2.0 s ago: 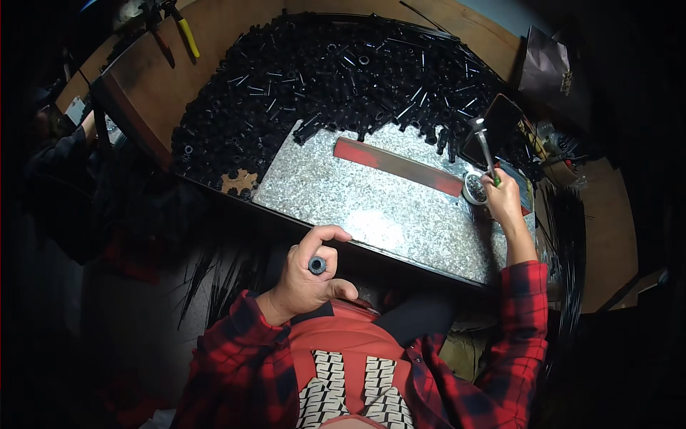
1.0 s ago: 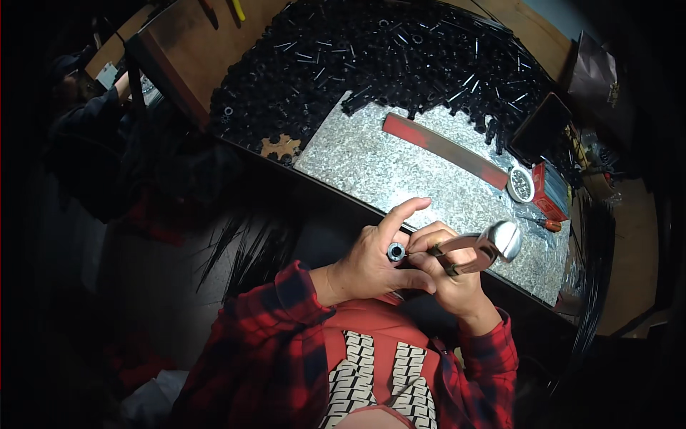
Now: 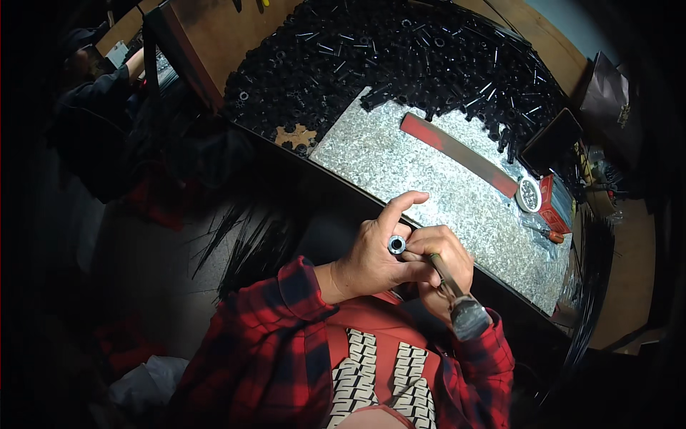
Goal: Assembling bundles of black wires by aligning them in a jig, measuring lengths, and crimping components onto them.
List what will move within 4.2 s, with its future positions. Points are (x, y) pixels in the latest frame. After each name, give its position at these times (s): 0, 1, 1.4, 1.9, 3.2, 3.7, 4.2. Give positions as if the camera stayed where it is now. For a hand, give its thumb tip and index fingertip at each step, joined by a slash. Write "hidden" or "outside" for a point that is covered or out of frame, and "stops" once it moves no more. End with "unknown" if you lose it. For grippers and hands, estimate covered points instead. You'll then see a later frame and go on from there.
green-handled pincers: (457, 298) (404, 244) (412, 239) (422, 236) (416, 263) (468, 236) (511, 242)
rib assembly with black plastic tube: (397, 246) (350, 212) (357, 209) (369, 214) (362, 226) (290, 174) hidden
left hand: (440, 278)/(421, 191) (391, 249)/(380, 173) (401, 250)/(397, 181) (413, 253)/(406, 185) (402, 266)/(401, 198) (265, 176)/(300, 109) (126, 62)/(165, 62)
right hand: (404, 265)/(413, 250) (442, 273)/(426, 224) (446, 260)/(430, 220) (457, 253)/(441, 218) (444, 283)/(431, 240) (455, 269)/(476, 226) (558, 257)/(578, 246)

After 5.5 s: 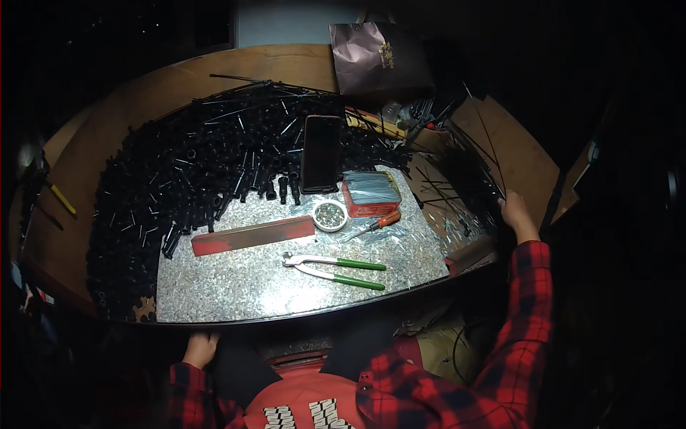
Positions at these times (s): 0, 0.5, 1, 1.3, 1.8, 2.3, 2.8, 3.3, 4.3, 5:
bundle of black wires: (496, 188) (479, 136) (242, 185) (165, 232) (170, 240) (200, 227) (244, 277) (262, 276) (253, 274) (251, 270)
left hand: (218, 333)/(213, 322) (246, 349)/(239, 334) (293, 256)/(195, 196) (184, 219)/(162, 201) (180, 216)/(175, 206) (203, 219)/(207, 205) (243, 288)/(259, 272) (280, 335)/(275, 293) (278, 330)/(261, 279) (274, 324)/(268, 280)
right hand: (502, 196)/(507, 197) (478, 151)/(485, 161) (279, 223)/(295, 222) (263, 301)/(263, 275) (281, 333)/(266, 289) (312, 332)/(296, 301) (305, 340)/(313, 342) (300, 329)/(302, 319) (378, 188)/(377, 181) (388, 178)/(388, 176)

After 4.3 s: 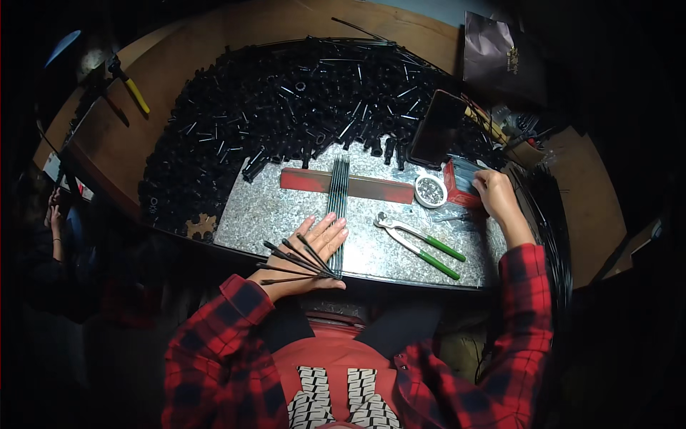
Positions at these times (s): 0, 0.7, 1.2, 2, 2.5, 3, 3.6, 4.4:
left hand: (341, 286)/(343, 231) (340, 280)/(352, 234) (341, 288)/(347, 237) (332, 283)/(345, 238) (335, 283)/(345, 239) (326, 264)/(346, 239) (328, 273)/(347, 238) (331, 277)/(347, 239)
right hand: (477, 181)/(476, 174) (486, 175)/(488, 174) (384, 173)/(371, 164) (380, 174)/(369, 164) (384, 168)/(380, 162) (384, 171)/(381, 170) (380, 172)/(378, 170) (380, 171)/(376, 168)

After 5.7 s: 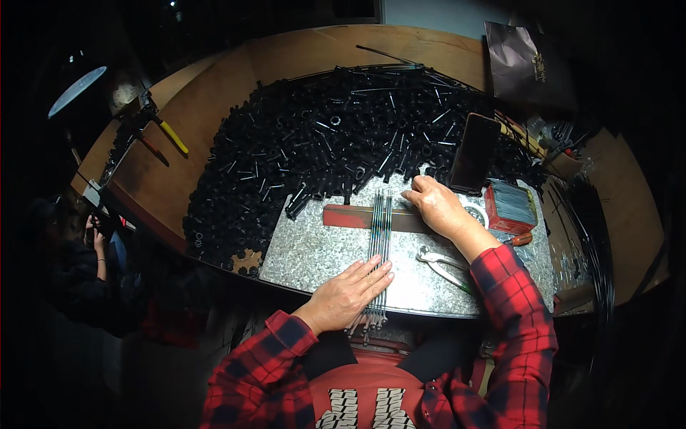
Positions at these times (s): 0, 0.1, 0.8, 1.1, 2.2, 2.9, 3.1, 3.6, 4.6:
right hand: (416, 201)/(407, 194) (415, 201)/(406, 194) (414, 202)/(406, 195) (418, 198)/(413, 195) (417, 194)/(410, 179) (532, 210)/(533, 204) (525, 197)/(526, 192) (427, 202)/(416, 194) (421, 201)/(414, 194)

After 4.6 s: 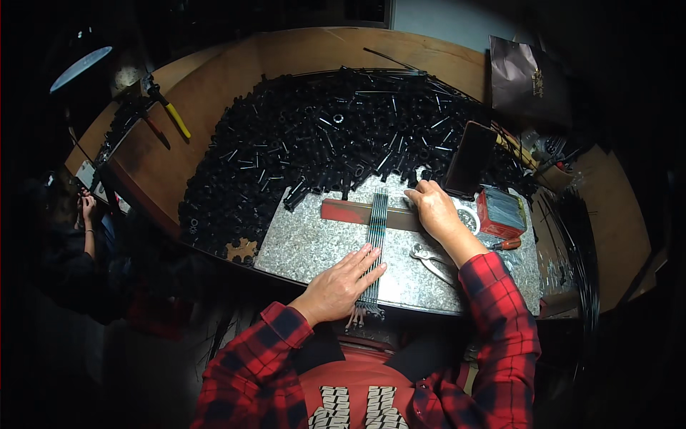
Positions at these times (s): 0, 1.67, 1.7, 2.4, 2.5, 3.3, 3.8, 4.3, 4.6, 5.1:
bundle of black wires: (375, 248) hidden hidden (373, 247) (373, 246) (362, 262) (369, 260) (374, 252) stops
right hand: (416, 202)/(410, 194) (407, 196)/(395, 187) (407, 196)/(394, 187) (510, 212)/(511, 211) (512, 212)/(515, 209) (452, 290)/(433, 275) (492, 236)/(482, 224) (505, 206)/(503, 194) (404, 273)/(405, 260) (410, 214)/(412, 211)

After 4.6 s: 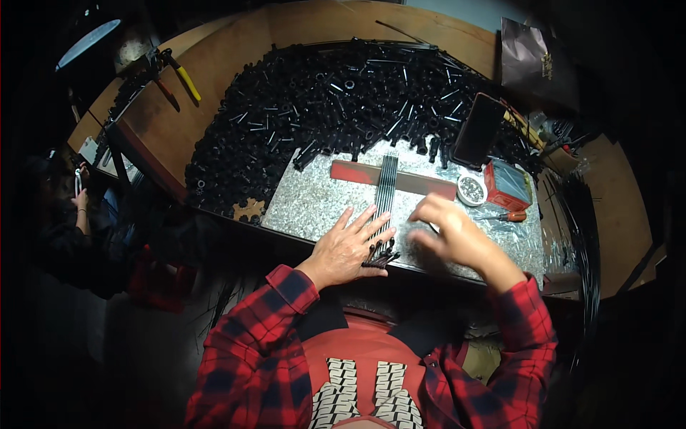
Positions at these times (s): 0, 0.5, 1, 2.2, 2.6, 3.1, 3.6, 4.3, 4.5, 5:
single black wire: hidden hidden hidden hidden hidden (418, 250) (434, 241) (604, 38) (552, 6) (439, 38)
right hand: (417, 234)/(418, 221) (423, 178)/(425, 175) (445, 171)/(446, 170) (429, 250)/(432, 198) (391, 266)/(394, 249) (401, 267)/(415, 254) (437, 248)/(453, 243) unknown

